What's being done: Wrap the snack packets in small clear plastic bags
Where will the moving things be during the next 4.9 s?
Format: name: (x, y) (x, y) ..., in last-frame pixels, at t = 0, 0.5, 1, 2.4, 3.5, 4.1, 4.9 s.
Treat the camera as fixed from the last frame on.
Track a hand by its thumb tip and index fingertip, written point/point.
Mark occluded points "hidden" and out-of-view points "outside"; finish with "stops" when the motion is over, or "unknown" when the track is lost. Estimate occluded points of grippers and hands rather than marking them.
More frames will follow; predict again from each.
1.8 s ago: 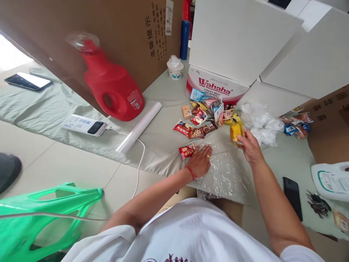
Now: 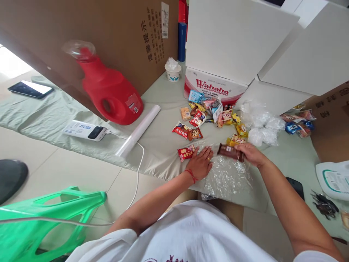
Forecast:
yellow snack packet: (236, 142) (236, 142) (236, 142) (239, 170) (242, 165) (235, 163) (246, 169)
dark brown snack packet: (230, 152) (219, 167) (223, 165) hidden hidden hidden hidden
clear plastic bag: (226, 175) (226, 175) (226, 175) (225, 169) (228, 168) (228, 175) (230, 179)
left hand: (213, 163)/(214, 153) (211, 162)/(214, 152) (210, 161)/(214, 151) (225, 174)/(227, 170) (225, 174)/(231, 168) (222, 176)/(227, 170) (223, 171)/(229, 173)
right hand: (233, 145)/(233, 155) (223, 173)/(217, 162) (228, 159)/(224, 152) (233, 153)/(233, 153) (222, 141)/(221, 135) (234, 168)/(226, 168) (235, 170)/(226, 172)

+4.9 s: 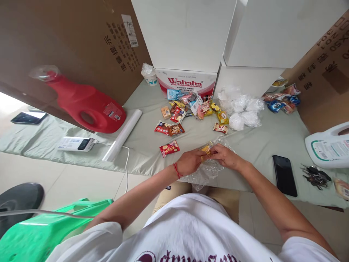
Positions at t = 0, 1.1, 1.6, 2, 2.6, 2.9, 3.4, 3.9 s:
yellow snack packet: (206, 150) (203, 150) (200, 152) (200, 150) (201, 150) (195, 151) (204, 150) (203, 148)
clear plastic bag: (207, 164) (204, 153) (196, 154) (196, 151) (201, 150) (194, 151) (206, 150) (203, 148)
left hand: (202, 159)/(209, 160) (201, 159)/(202, 161) (186, 157)/(185, 155) (183, 150)/(181, 146) (186, 152)/(183, 152) (188, 147)/(187, 148) (196, 152)/(202, 150) (203, 150)/(195, 143)
right hand: (214, 156)/(207, 159) (205, 147)/(202, 147) (203, 145)/(201, 146) (202, 145)/(202, 147) (212, 139)/(208, 138) (196, 152)/(192, 150) (215, 144)/(214, 138) (208, 147)/(208, 149)

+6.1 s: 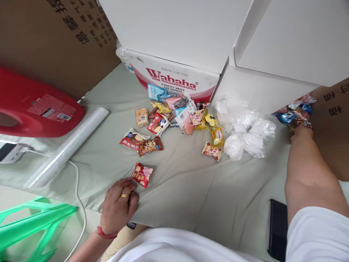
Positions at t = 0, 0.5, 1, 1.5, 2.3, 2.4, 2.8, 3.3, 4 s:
clear plastic bag: (234, 146) (234, 147) (215, 163) (214, 181) (200, 187) (193, 184) (202, 192) (201, 194) (200, 196)
crumpled clear plastic bag: hidden hidden hidden (200, 160) (205, 138) stops
left hand: (134, 190)/(136, 188) (131, 194)/(135, 192) (161, 207)/(160, 184) (203, 177)/(205, 164) (189, 202)/(190, 199) (190, 201)/(189, 195) (187, 205)/(185, 202) (185, 197)/(182, 182) (190, 211)/(186, 188)

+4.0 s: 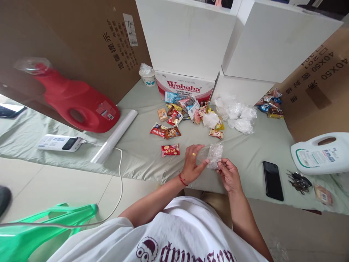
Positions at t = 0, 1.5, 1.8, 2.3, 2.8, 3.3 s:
clear plastic bag: (213, 155) (202, 161) (193, 157) (191, 170) (197, 164) (199, 160)
left hand: (209, 159)/(204, 148) (187, 148)/(193, 157) (172, 144)/(173, 155) (187, 167)/(191, 170) (194, 150)/(189, 151) (176, 149)/(174, 157)
right hand: (219, 162)/(218, 162) (216, 156)/(216, 156) (224, 152)/(226, 153) (195, 167)/(188, 168) (207, 165)/(200, 167) (231, 173)/(224, 173)

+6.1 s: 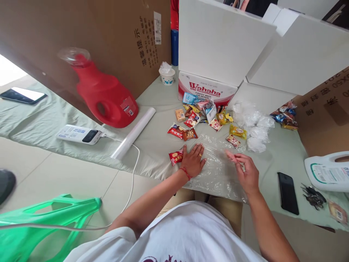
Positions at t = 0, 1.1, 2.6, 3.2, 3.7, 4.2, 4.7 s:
clear plastic bag: (218, 169) (218, 169) (218, 169) (218, 169) (218, 169) (218, 169) (224, 157)
pink snack packet: (231, 156) (217, 164) hidden hidden hidden hidden hidden
small cream and red snack packet: (233, 141) (233, 141) (233, 141) (232, 150) (222, 163) hidden hidden
left hand: (206, 159)/(205, 147) (205, 158)/(204, 148) (204, 157)/(205, 148) (204, 158)/(204, 148) (204, 157)/(205, 152) (218, 169)/(222, 169) (218, 166)/(223, 170)

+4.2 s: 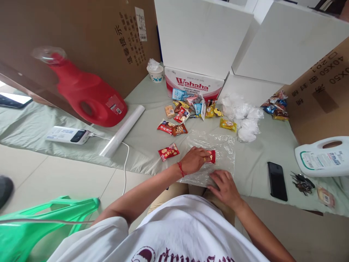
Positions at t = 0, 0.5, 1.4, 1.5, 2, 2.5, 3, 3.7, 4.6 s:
clear plastic bag: (210, 159) (212, 150) (210, 150) (210, 150) (212, 150) (214, 152) (214, 153) (201, 154) (205, 153)
left hand: (207, 161)/(211, 161) (206, 158)/(212, 162) (190, 148)/(189, 154) (185, 146)/(183, 148) (204, 160)/(208, 157) (204, 155)/(205, 154) (205, 155)/(206, 157) (186, 142)/(190, 142) (199, 154)/(201, 155)
right hand: (212, 182)/(209, 175) (216, 160)/(211, 159) (210, 153)/(207, 154) (210, 153)/(206, 154) (210, 152)/(207, 154) (219, 140)/(219, 142) (215, 139)/(216, 140) (209, 166)/(197, 159) (208, 164)/(200, 165)

